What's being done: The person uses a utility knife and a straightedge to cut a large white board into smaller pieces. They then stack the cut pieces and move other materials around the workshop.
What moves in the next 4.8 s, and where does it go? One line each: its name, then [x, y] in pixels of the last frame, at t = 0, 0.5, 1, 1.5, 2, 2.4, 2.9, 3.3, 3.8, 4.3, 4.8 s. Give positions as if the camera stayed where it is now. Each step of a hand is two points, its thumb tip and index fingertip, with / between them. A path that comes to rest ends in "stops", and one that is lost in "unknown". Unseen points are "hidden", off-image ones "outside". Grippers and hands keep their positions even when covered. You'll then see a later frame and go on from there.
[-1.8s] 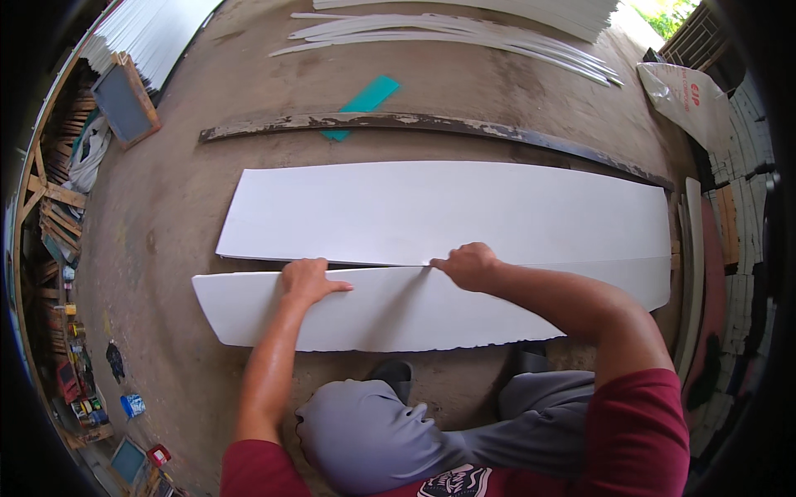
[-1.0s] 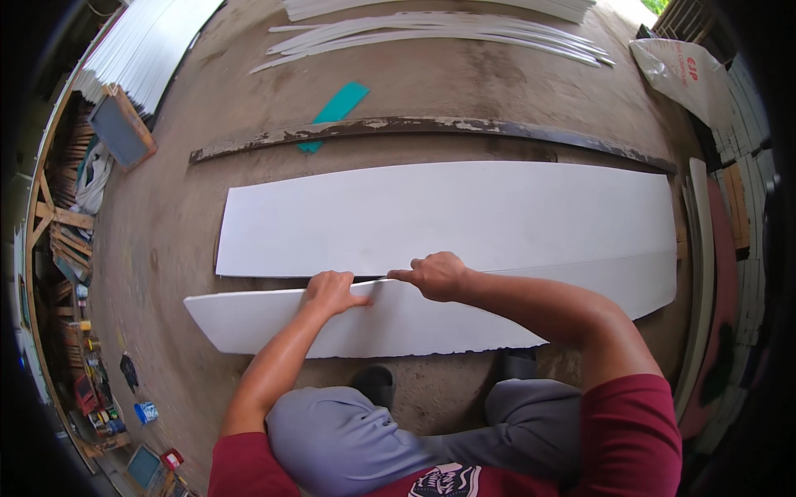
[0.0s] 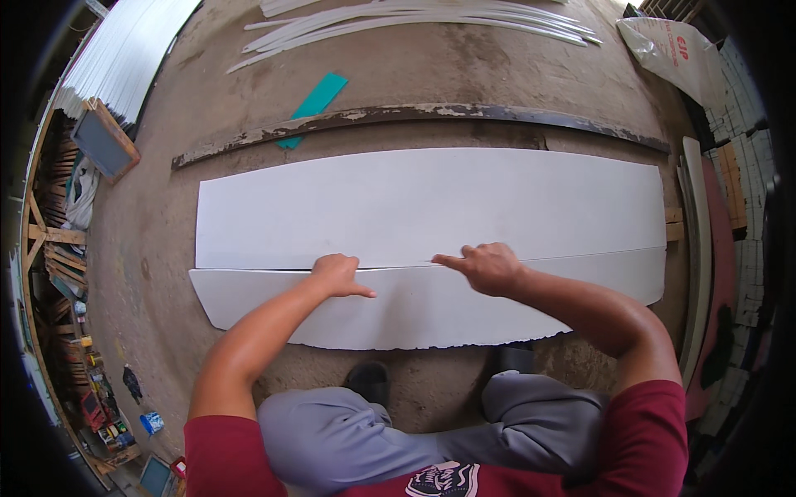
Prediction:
narrow white foam strip with ragged edge: [417, 307] [417, 313] [417, 305] [455, 305] [461, 306] [460, 308] [441, 287] [447, 296] [444, 295] [424, 288] [434, 298]
red utility knife: [434, 261] [424, 268] [481, 258] [488, 257] [489, 262] [528, 261] [534, 231] [497, 246] [508, 245] [568, 227] [514, 245]
left hand: [370, 297]/[344, 278] [383, 300]/[351, 291] [369, 292]/[338, 285] [434, 292]/[403, 273] [446, 295]/[410, 279] [444, 294]/[410, 281] [417, 280]/[386, 260] [462, 280]/[428, 266] [461, 272]/[425, 266] [414, 270]/[380, 263] [476, 277]/[441, 264]
right hand: [467, 268]/[439, 258] [448, 272]/[430, 265] [501, 263]/[491, 260] [516, 263]/[494, 254] [508, 265]/[498, 263] [550, 265]/[536, 262] [554, 236]/[542, 227] [520, 247]/[504, 243] [528, 246]/[517, 245] [585, 230]/[570, 223] [535, 246]/[518, 240]

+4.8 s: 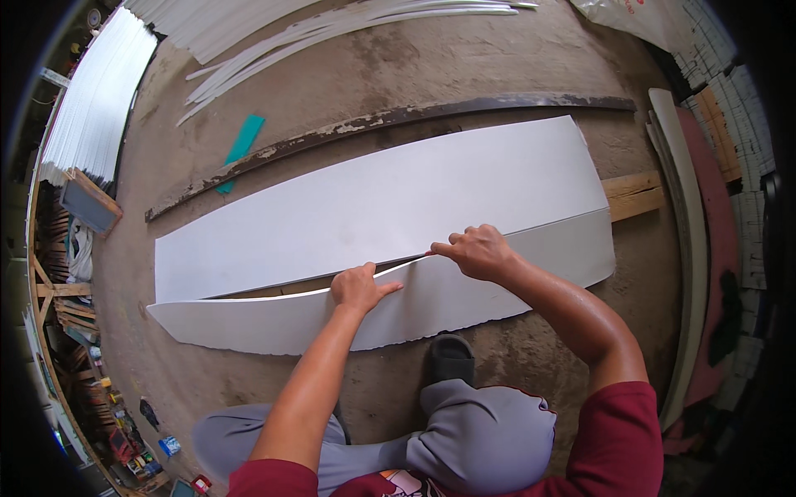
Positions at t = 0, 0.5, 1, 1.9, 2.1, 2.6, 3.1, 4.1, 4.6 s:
narrow white foam strip with ragged edge: [363, 313] [365, 313] [359, 311] [370, 315] [369, 314] [382, 315] [388, 310] [385, 308] [363, 312]
red utility knife: [432, 252] [444, 252] [514, 239] [523, 237] [560, 231] [573, 225] [558, 231] [601, 221] [429, 231]
left hand: [402, 287]/[368, 278] [401, 287]/[367, 283] [415, 290]/[383, 274] [459, 280]/[428, 270] [459, 281]/[428, 271] [510, 276]/[485, 262] [508, 277]/[483, 264] [481, 287]/[473, 257] [358, 309]/[360, 276]
right hand: [455, 250]/[437, 246] [465, 251]/[465, 249] [531, 240]/[525, 239] [539, 239]/[541, 243] [575, 231]/[573, 232] [588, 227]/[579, 227] [573, 233]/[572, 235] [605, 231]/[609, 222] [442, 237]/[443, 225]

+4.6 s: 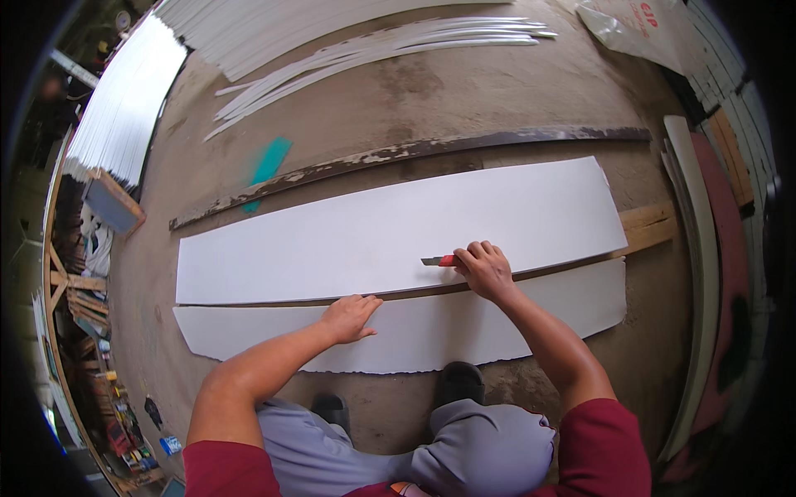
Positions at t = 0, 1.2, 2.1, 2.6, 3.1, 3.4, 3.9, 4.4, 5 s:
narrow white foam strip with ragged edge: [379, 335] [366, 324] [399, 284] [655, 395] hidden [757, 288] [717, 290] [702, 201] [702, 201]
red utility knife: [448, 261] [399, 215] stops
left hand: [375, 333]/[379, 301] [384, 294]/[370, 262] [307, 325]/[323, 295] [376, 353]/[426, 321] [697, 248]/[712, 222] [714, 230]/[726, 219] [683, 256]/[688, 242] [668, 268]/[676, 252] [570, 210]/[580, 180]
right hand: [459, 268]/[461, 256] [440, 278]/[452, 270] [475, 318]/[470, 296] [615, 455]/[631, 416] [720, 401]/[731, 375] [717, 376]/[729, 356] [684, 365]/[695, 347] [669, 298]/[685, 274] [581, 193]/[577, 154]

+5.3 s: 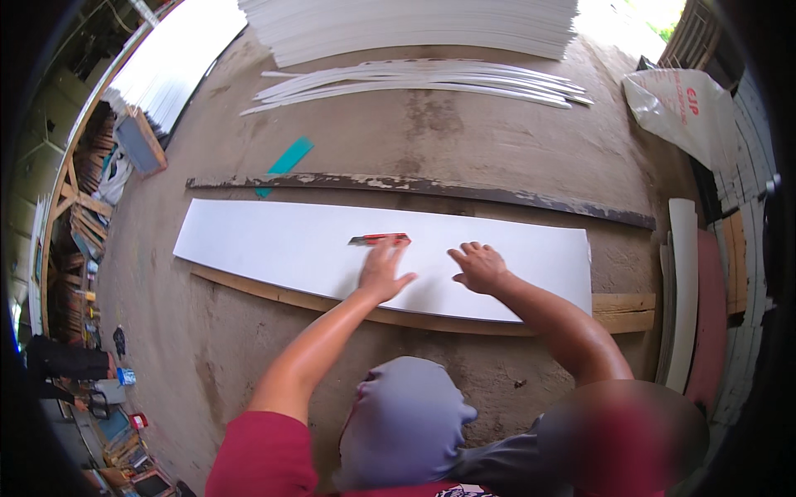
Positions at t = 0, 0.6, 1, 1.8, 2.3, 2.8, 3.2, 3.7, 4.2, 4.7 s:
wide white foam board: [367, 258] [367, 258] [367, 258] [388, 234] [435, 245] [443, 290] [500, 369] [504, 347] outside hidden
red utility knife: [379, 239] [380, 224] [387, 199] stops
left hand: [414, 276]/[405, 241] [367, 286]/[344, 262] unknown
right hand: [456, 280]/[452, 253] [409, 237]/[407, 227] [385, 263]/[395, 239] [469, 245]/[473, 234] [534, 259]/[533, 249] [561, 327]/[547, 308] [713, 422]/[701, 394] unknown

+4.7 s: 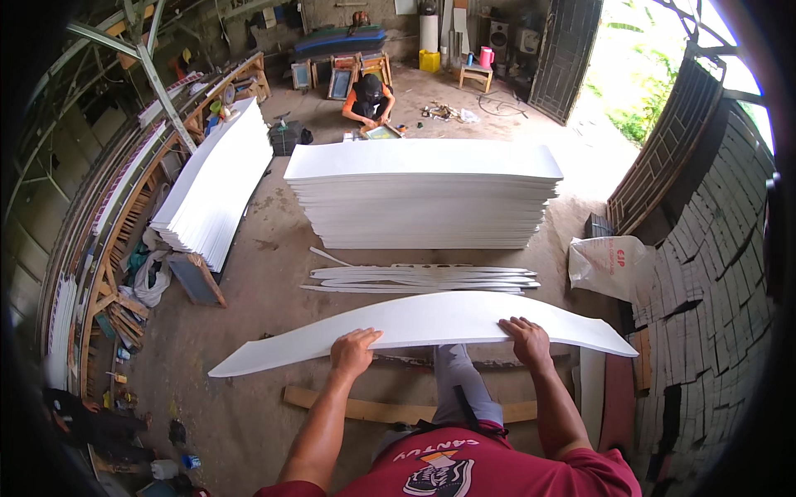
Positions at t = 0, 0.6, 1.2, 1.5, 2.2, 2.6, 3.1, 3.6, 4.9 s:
wide white foam board: [433, 319] [426, 180] [406, 128] [414, 161] [417, 172] [415, 169] [322, 165] stops
left hand: [370, 347]/[381, 332] [360, 212]/[371, 196] [361, 149]/[371, 138] [376, 190]/[383, 175] [374, 199]/[380, 182] [381, 200]/[382, 180] [414, 270]/[404, 277] [419, 331]/[418, 339] [420, 368]/[422, 372]
right hand: [517, 334]/[503, 321] [505, 197]/[492, 187] [484, 147]/[470, 136] [478, 183]/[464, 170] [469, 195]/[464, 178] [469, 197]/[466, 180] [427, 247]/[414, 239] [411, 311]/[397, 314] [415, 369]/[412, 365]

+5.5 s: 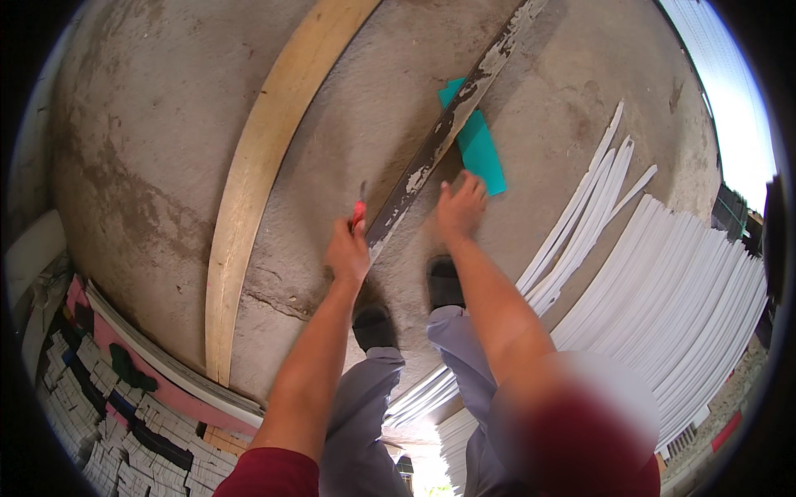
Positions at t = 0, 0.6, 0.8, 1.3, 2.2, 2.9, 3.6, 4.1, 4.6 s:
red utility knife: [358, 214] [435, 219] [458, 259] hidden hidden hidden hidden hidden hidden
teal rectangular foam piece: [475, 139] [509, 170] [503, 185] hidden hidden hidden hidden hidden hidden
left hand: [361, 222]/[352, 220] [443, 205]/[451, 211] [450, 218]/[481, 218] unknown
right hand: [444, 186]/[468, 172] [489, 211]/[516, 182] [491, 269]/[514, 226] unknown

